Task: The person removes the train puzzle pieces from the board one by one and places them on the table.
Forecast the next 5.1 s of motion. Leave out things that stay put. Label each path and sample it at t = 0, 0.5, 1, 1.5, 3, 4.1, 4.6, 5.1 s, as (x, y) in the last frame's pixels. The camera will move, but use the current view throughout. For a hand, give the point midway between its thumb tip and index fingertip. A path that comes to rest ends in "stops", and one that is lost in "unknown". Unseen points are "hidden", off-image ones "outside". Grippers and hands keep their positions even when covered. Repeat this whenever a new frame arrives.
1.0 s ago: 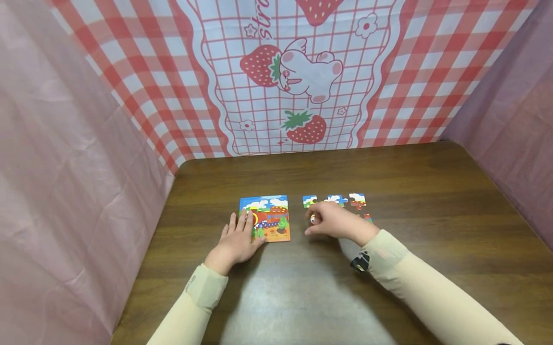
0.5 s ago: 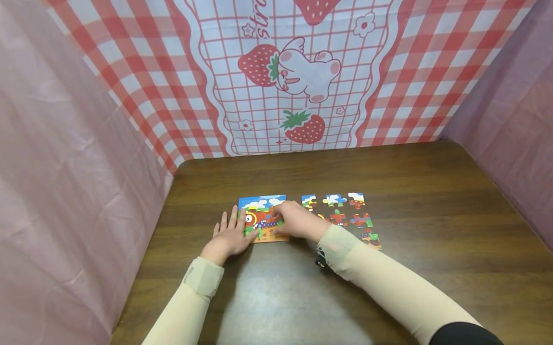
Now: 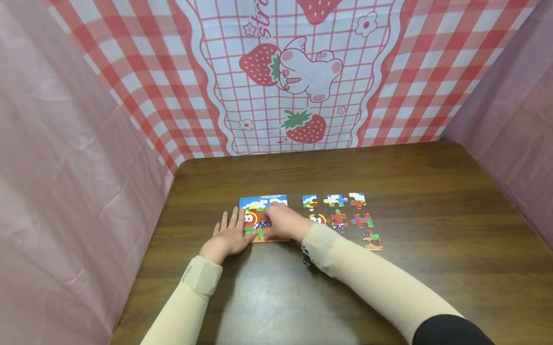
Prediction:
orange puzzle piece with cactus and blue train wheels: (264, 234) (264, 230) (264, 231) (272, 229) (346, 243) stops
right hand: (270, 231) (270, 230) (270, 227) (281, 224) (352, 237) (357, 245) (352, 243) (324, 231)

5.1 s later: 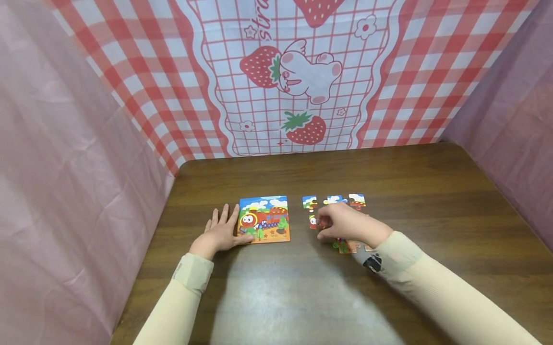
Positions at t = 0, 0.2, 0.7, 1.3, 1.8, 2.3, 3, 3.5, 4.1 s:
corner puzzle piece with green cactus and red train front: (248, 234) (248, 234) (248, 234) (248, 234) (249, 233) (251, 233) (282, 225) (309, 237) (320, 244)
right hand: (323, 232) (302, 227) (259, 229) (260, 232) (257, 225) (257, 225) (290, 218) (317, 229) (332, 237)

